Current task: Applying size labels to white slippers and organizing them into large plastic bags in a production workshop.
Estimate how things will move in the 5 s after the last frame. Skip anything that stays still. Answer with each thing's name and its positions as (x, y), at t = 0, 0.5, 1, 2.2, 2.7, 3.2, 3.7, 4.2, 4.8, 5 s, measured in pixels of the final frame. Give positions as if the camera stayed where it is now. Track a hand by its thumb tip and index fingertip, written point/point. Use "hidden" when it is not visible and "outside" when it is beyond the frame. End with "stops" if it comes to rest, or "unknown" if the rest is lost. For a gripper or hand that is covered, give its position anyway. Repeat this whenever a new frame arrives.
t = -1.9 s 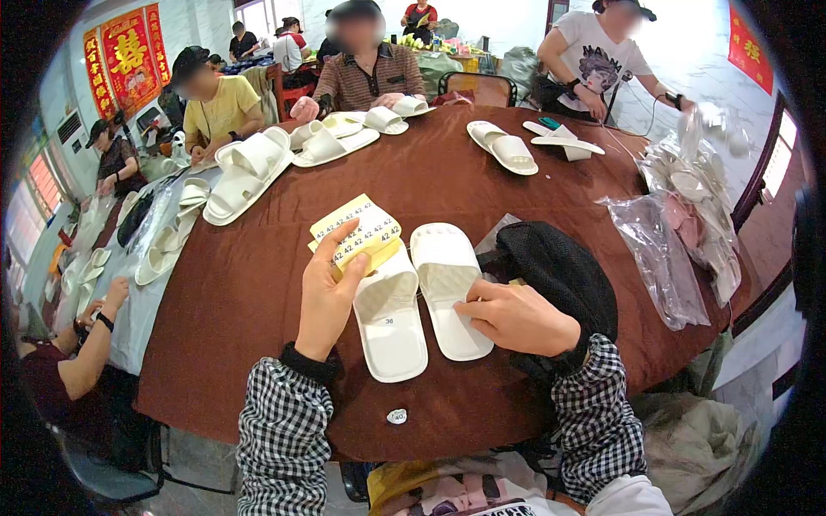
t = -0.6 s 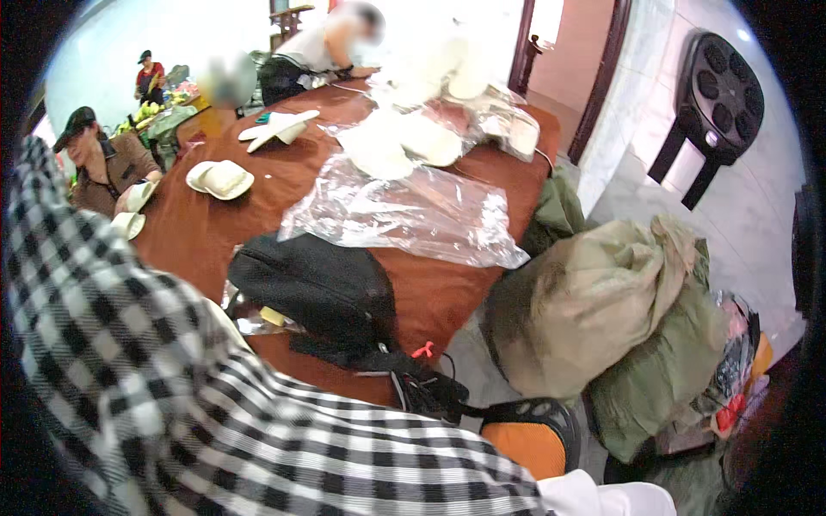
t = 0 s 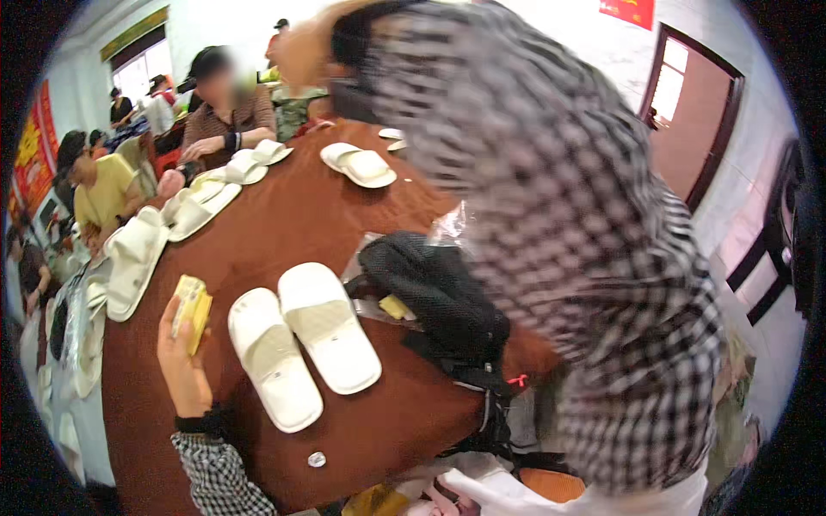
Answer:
yellow size label sheets: (191, 312) (199, 310) (202, 315) (179, 336) (162, 353) (165, 352) (171, 348) (171, 348) (160, 344) (159, 342)
clear plastic bag: (448, 227) (448, 227) (537, 263) (539, 254) (528, 254) (531, 261) (539, 260) stops
left hand: (185, 320)/(177, 293) (196, 317)/(190, 294) (208, 333)/(197, 302) (180, 358)/(182, 337) (160, 363)/(158, 344) (164, 360)/(163, 343) (172, 357)/(171, 338) (172, 357)/(171, 338) (153, 349)/(154, 333) (153, 347)/(153, 329)
right hand: (344, 197)/(351, 178) (519, 314)/(513, 242) (547, 299)/(531, 269) (538, 312)/(532, 286) (537, 317)/(534, 285) (542, 316)/(539, 287) (541, 414)/(542, 410) (520, 448)/(514, 450) (571, 417)/(558, 415) (552, 430)/(544, 426)

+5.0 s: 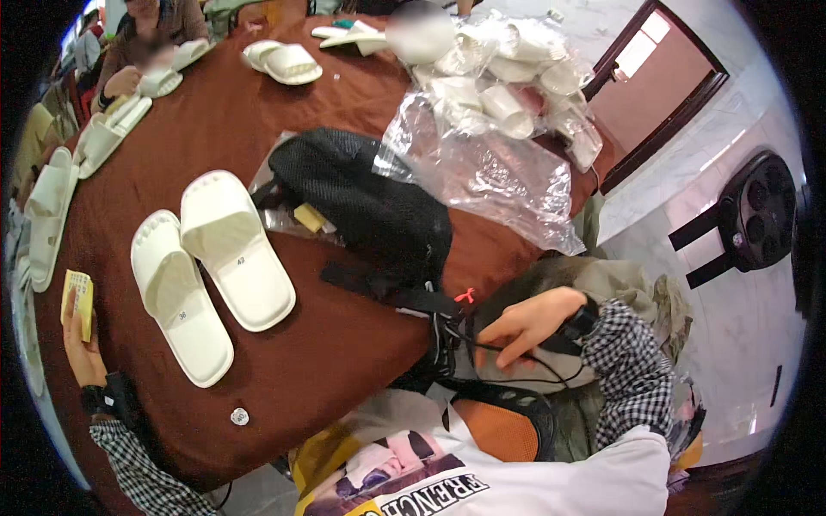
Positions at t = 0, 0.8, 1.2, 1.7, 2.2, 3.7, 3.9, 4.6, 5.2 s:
clear plastic bag: (484, 174) (502, 155) (443, 128) stops
clear plastic bag: (480, 106) (480, 106) (480, 106) (480, 106) (480, 106) (468, 80) (457, 63) outside (338, 14)
white slipper: hidden (453, 101) (453, 101) (453, 101) (453, 101) (460, 82) (452, 66) outside (327, 41)
white slipper: hidden (505, 108) (505, 108) (505, 108) (505, 108) (487, 78) (476, 59) outside outside
left hand: (73, 312)/(70, 291) (81, 310)/(78, 286) (87, 311)/(83, 287) (90, 310)/(86, 286) (88, 312)/(84, 287) stops
right hand: (500, 367)/(489, 361) (489, 210)/(460, 182) (519, 139)/(507, 120) (478, 168)/(475, 141) (467, 159)/(461, 137) (483, 123)/(491, 113) (519, 83)/(493, 91) outside outside

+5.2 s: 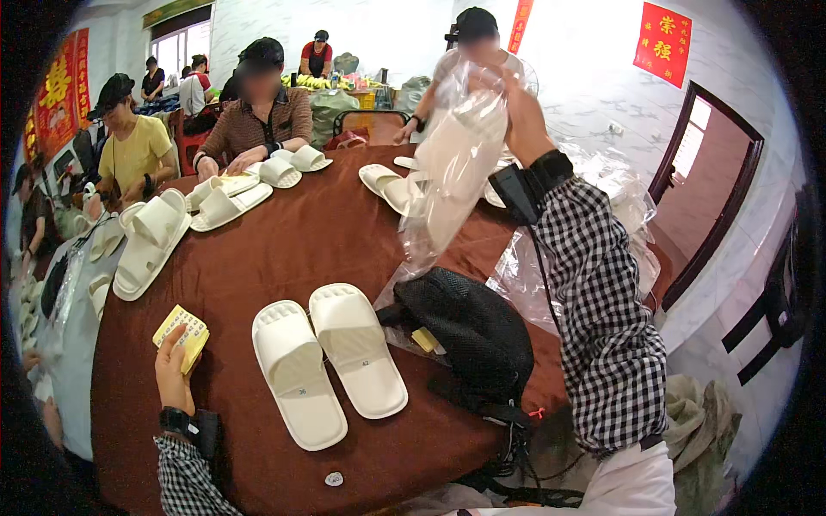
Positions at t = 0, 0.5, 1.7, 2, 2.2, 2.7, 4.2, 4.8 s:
yellow size label sheets: (181, 338) (182, 337) (182, 336) (180, 334) (188, 317) (353, 245) (207, 302) (205, 308)
clear plastic bag: (452, 168) (463, 157) (419, 139) (464, 224) (460, 238) (452, 250) (574, 284) (580, 287)
white slipper: (445, 193) (471, 212) (391, 202) (407, 274) (397, 277) (389, 285) (279, 274) (279, 274)
white slipper: (462, 139) (443, 139) (403, 118) (473, 234) (462, 249) (452, 250) (260, 248) (260, 248)
left hand: (180, 347)/(182, 327) (181, 346)/(184, 327) (181, 345)/(184, 326) (183, 344)/(190, 326) (189, 330)/(200, 312) (373, 302)/(368, 272) (215, 314)/(217, 294) (208, 318)/(212, 301)
right hand: (496, 74)/(478, 74) (512, 42)/(502, 40) (483, 44)/(463, 33) (488, 167)/(512, 190) (494, 210)/(499, 216) (526, 233)/(518, 233) (622, 314)/(639, 290) (607, 343)/(621, 301)

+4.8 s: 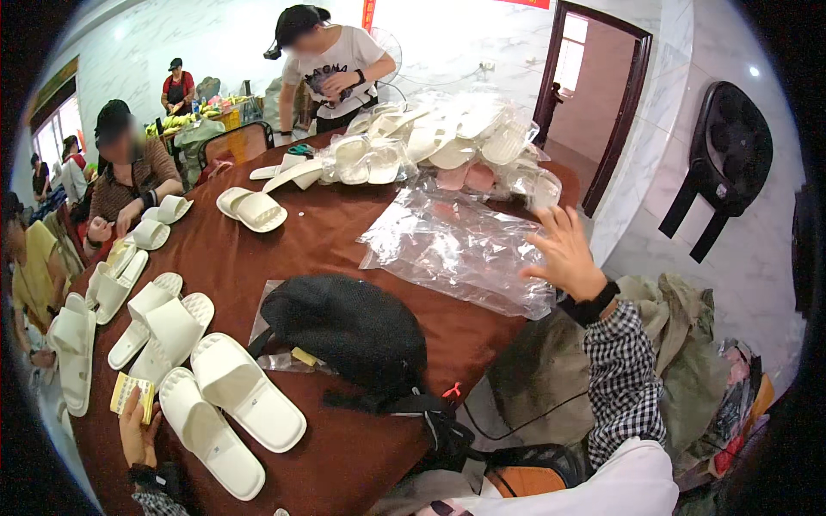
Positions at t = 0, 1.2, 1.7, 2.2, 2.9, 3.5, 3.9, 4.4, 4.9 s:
yellow size label sheets: (133, 396) (144, 380) (143, 374) (270, 381) (224, 442) (154, 467) (104, 465) (129, 349) (139, 364)
white slipper labeled 38: (210, 433) (200, 442) (187, 453) (185, 434) (145, 472) (111, 495) hidden hidden hidden
white slipper labeled 42: (246, 391) (250, 395) (250, 413) (240, 408) (193, 443) (127, 454) (88, 455) (60, 420) (60, 420)
white slipper: (170, 338) (170, 338) (170, 338) (170, 338) (172, 313) (184, 343) (213, 413) (271, 442) (234, 408)
white slipper: (143, 317) (143, 317) (143, 317) (143, 317) (143, 317) (143, 317) (143, 317) (184, 366) (177, 368)
left hand: (139, 404)/(137, 387) (182, 402)/(153, 373) (185, 403)/(161, 369) (308, 443)/(277, 387) (246, 480)/(237, 446) (178, 497)/(149, 462) (125, 493)/(105, 465) (156, 389)/(137, 359) (176, 396)/(161, 395)
right hand: (522, 284)/(522, 235) (245, 375)/(203, 357) (236, 389)/(216, 363) (204, 306)/(198, 302) (216, 284)/(209, 289) (224, 295)/(221, 301) (237, 369)/(238, 368) (258, 375)/(264, 377) (247, 356)/(249, 351)

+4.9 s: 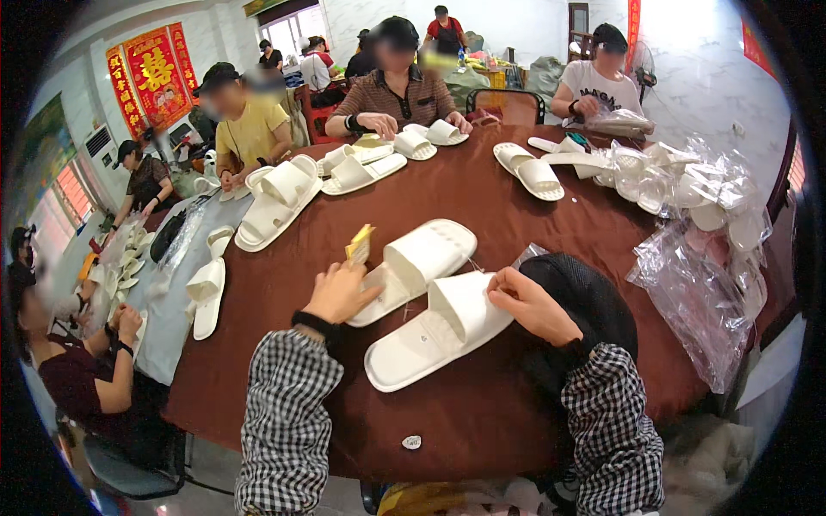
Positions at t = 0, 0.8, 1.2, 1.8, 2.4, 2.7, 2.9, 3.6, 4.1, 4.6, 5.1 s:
yellow size label sheets: (359, 244) (357, 246) (331, 261) (349, 277) (347, 281) (345, 279) (346, 279) (344, 278) (345, 277) stops
white slipper: (441, 330) (446, 313) (449, 301) (465, 320) stops
white slipper: (410, 268) (386, 297) (381, 310) (399, 331) stops
left hand: (379, 289)/(361, 279) (367, 283)/(356, 278) (350, 296)/(339, 294) (370, 323)/(356, 315) (381, 339)/(357, 322) (388, 349)/(357, 315) (388, 349)/(356, 315) (388, 345)/(357, 316) (390, 345)/(357, 317) (393, 344)/(361, 311) (394, 345)/(362, 309)
right hand: (489, 295)/(489, 291) (483, 309)/(462, 277) (485, 287)/(478, 260) (495, 299)/(477, 266) (476, 336)/(461, 326) (481, 340)/(462, 329) (480, 341)/(462, 329) (461, 364)/(443, 343) (433, 357)/(431, 353) stops

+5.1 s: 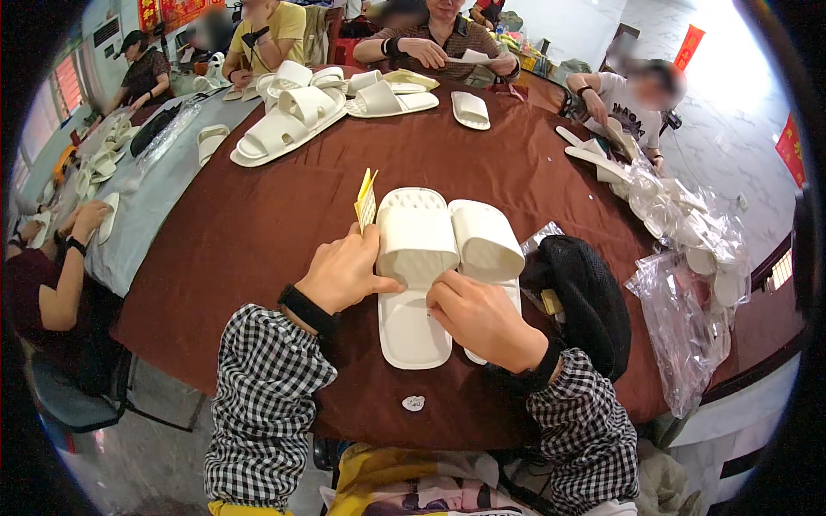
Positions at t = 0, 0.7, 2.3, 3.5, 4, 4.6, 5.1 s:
yellow size label sheets: (366, 201) (365, 199) (449, 251) (449, 254) (450, 257) (418, 217) (382, 207)
small size 42 sticker: hidden hidden hidden hidden (474, 264) (467, 285) (421, 295)
left hand: (396, 289)/(368, 241) (398, 287)/(368, 240) (439, 281)/(464, 223) (444, 279)/(451, 261) (442, 277)/(450, 258) (419, 239)/(423, 220) (384, 210)/(389, 193)
right hand: (440, 311)/(439, 304) (439, 371)/(439, 361) (492, 274)/(497, 237) (478, 288)/(485, 274) (482, 283)/(490, 273) (476, 289)/(485, 281) (428, 289)/(430, 285)

